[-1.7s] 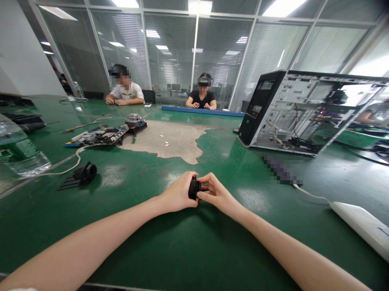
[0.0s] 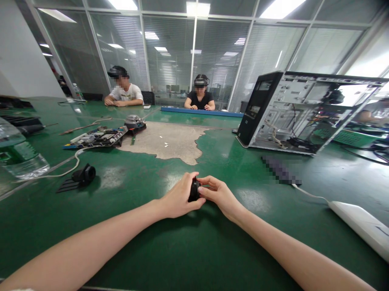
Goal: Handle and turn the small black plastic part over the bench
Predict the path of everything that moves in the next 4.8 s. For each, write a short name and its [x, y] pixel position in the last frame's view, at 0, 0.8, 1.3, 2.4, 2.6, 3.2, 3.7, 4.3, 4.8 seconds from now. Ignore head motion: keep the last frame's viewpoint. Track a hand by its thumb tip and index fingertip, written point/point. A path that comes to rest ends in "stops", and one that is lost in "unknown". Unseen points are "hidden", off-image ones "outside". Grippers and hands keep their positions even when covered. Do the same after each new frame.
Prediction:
left hand: [203, 200]/[202, 175] [202, 208]/[207, 175] [202, 205]/[202, 172] [202, 197]/[196, 177] [202, 197]/[196, 179] [198, 186]/[196, 178] [197, 183]/[195, 178] [200, 210]/[197, 176] [197, 205]/[196, 177]
right hand: [199, 190]/[198, 183] [194, 196]/[193, 180] [194, 198]/[194, 177] [198, 192]/[198, 186] [198, 193]/[198, 188] [197, 190]/[196, 185] [196, 197]/[197, 186] [195, 194]/[196, 185] [196, 193]/[198, 186]

